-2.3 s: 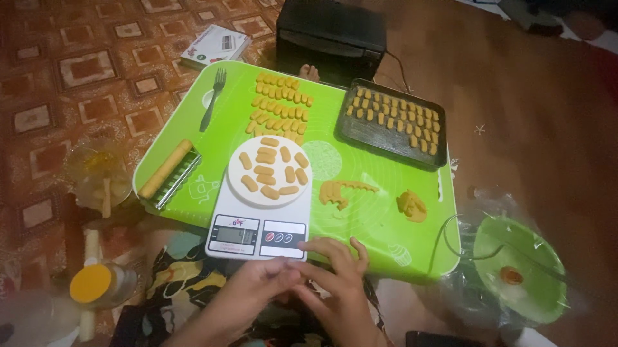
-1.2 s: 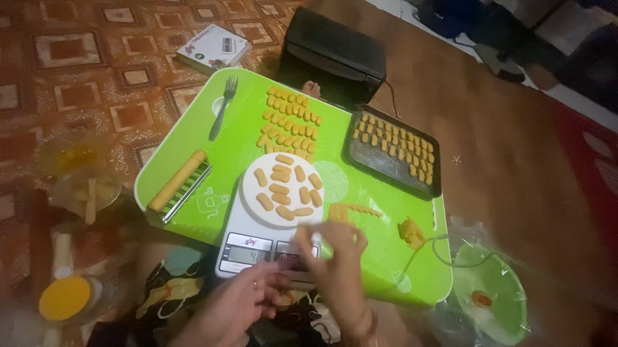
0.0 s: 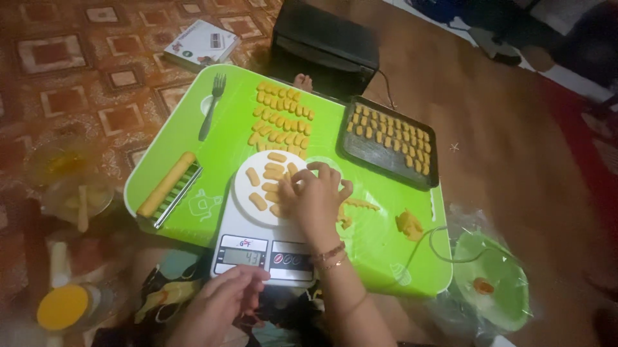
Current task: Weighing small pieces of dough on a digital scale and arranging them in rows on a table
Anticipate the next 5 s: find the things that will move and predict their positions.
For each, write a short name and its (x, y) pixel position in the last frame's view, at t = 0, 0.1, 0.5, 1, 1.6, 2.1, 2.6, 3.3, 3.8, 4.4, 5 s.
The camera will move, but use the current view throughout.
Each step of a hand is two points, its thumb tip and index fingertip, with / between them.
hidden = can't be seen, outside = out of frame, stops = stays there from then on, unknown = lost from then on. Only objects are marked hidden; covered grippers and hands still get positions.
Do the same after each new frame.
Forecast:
left hand: (248, 276)/(267, 279) (247, 277)/(263, 276) (248, 279)/(261, 278) (247, 278)/(263, 279) (246, 278)/(262, 279) (247, 279)/(262, 278) (248, 280)/(262, 279) (247, 279)/(260, 278) (247, 282)/(261, 283) (271, 292)/(283, 295) (268, 293)/(279, 298)
right hand: (282, 181)/(291, 190) (284, 178)/(290, 185) (301, 181)/(303, 182) (297, 180)/(299, 182) (288, 182)/(290, 187) (286, 180)/(293, 185) (288, 186)/(300, 194) (297, 190)/(298, 184) (346, 209)/(346, 199) (343, 229)/(345, 222) (325, 226)/(335, 219)

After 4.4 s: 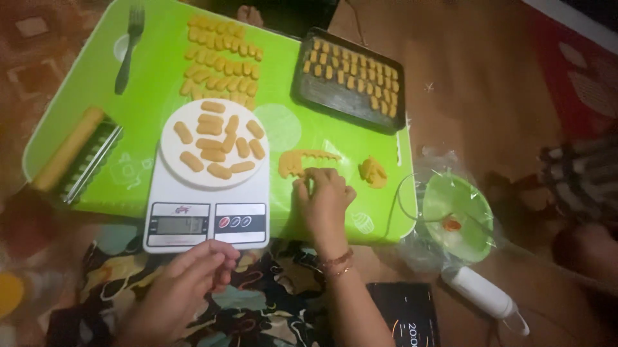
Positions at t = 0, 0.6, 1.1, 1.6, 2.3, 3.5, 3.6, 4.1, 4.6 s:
serrated strip of dough: (321, 154) (321, 154) (321, 154) (309, 146) hidden hidden hidden hidden hidden
left hand: (221, 258)/(236, 258) (220, 258)/(233, 261) (223, 260)/(236, 259) (217, 256)/(230, 258) (212, 259)/(224, 257) (206, 259)/(221, 257) (210, 260)/(226, 261) (205, 259)/(219, 258) (204, 263)/(218, 261)
right hand: (300, 183)/(302, 175) (280, 182)/(290, 173) (290, 174)/(290, 171) (310, 156)/(306, 145) (324, 169)/(326, 165) (290, 202)/(290, 197) (292, 201)/(290, 196) (334, 171)/(332, 163) (333, 172)/(331, 166)

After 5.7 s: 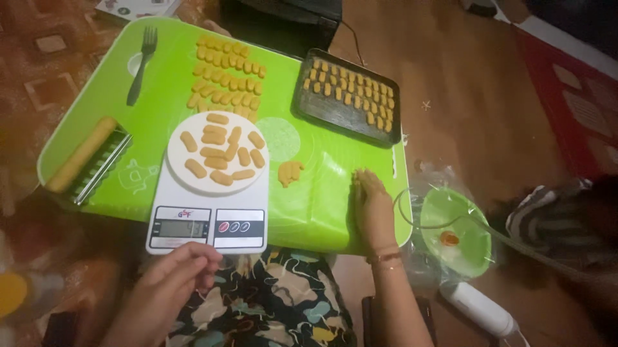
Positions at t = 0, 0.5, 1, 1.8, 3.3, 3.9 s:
small oblong dough piece: hidden hidden hidden hidden (263, 221) (291, 231)
left hand: (204, 261)/(217, 260) (200, 266)/(213, 265) (201, 264)/(214, 263) (199, 261)/(213, 259) (260, 231)/(260, 228) (286, 230)/(297, 226)
right hand: (357, 184)/(356, 173) (316, 167)/(306, 152) (303, 162)/(289, 162) (302, 176)/(292, 167) (266, 217)/(256, 214) (297, 252)/(303, 229)

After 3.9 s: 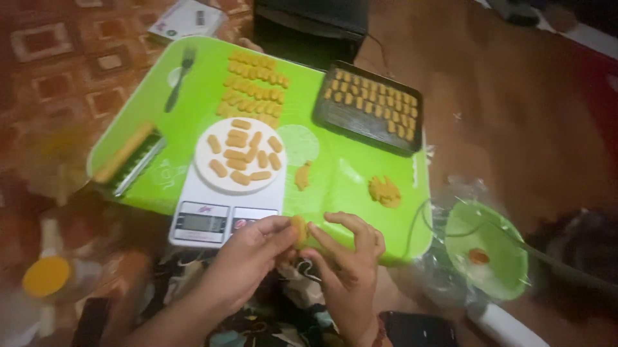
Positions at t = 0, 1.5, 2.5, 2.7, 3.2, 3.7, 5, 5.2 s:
small oblong dough piece: (299, 229) (294, 217) (294, 240) (297, 239) (220, 208) (127, 171) (208, 146) (208, 146)
left hand: (295, 228)/(307, 227) (298, 225)/(297, 221) (304, 256)/(303, 226) (307, 258)/(305, 228) (291, 245)/(289, 243) (111, 166)/(114, 159) (177, 136)/(178, 132) (143, 150)/(149, 147)
right hand: (304, 250)/(310, 227) (373, 206)/(374, 191) (304, 256)/(313, 241) (305, 257)/(309, 243) (293, 265)/(297, 242) (306, 251)/(316, 239) (330, 176)/(321, 165) (321, 180)/(314, 178)

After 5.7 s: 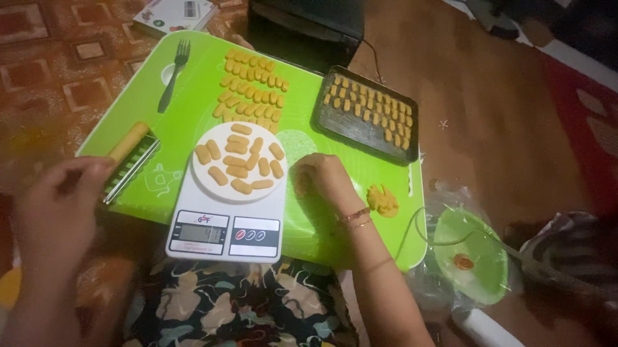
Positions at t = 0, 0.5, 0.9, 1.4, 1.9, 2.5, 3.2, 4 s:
small oblong dough piece: hidden hidden hidden (303, 184) (303, 184) (302, 190) (299, 198) (291, 272)
left hand: (102, 167)/(106, 166) (97, 173)/(107, 172) (101, 175)/(116, 170) (104, 180)/(120, 175) (105, 186)/(120, 178) (105, 183)/(118, 180) (196, 214)/(205, 208) (286, 261)/(287, 262)
right hand: (309, 175)/(302, 178) (301, 182)/(291, 180) (302, 192)/(299, 196) (310, 201)/(306, 207) (329, 194)/(323, 185) (307, 182)/(310, 184) (296, 198)/(308, 185) (285, 282)/(302, 261)

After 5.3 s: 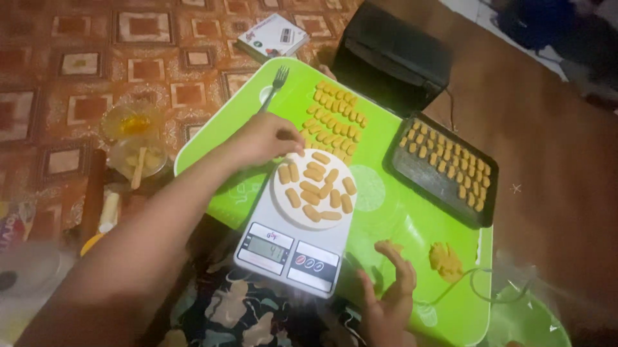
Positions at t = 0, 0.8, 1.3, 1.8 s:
left hand: (304, 150)/(305, 148) (307, 122)/(310, 122) (114, 160)/(135, 157) (83, 157)/(95, 169)
right hand: (359, 272)/(381, 250) (385, 271)/(392, 258) (406, 252)/(411, 245) (374, 247)/(373, 234)

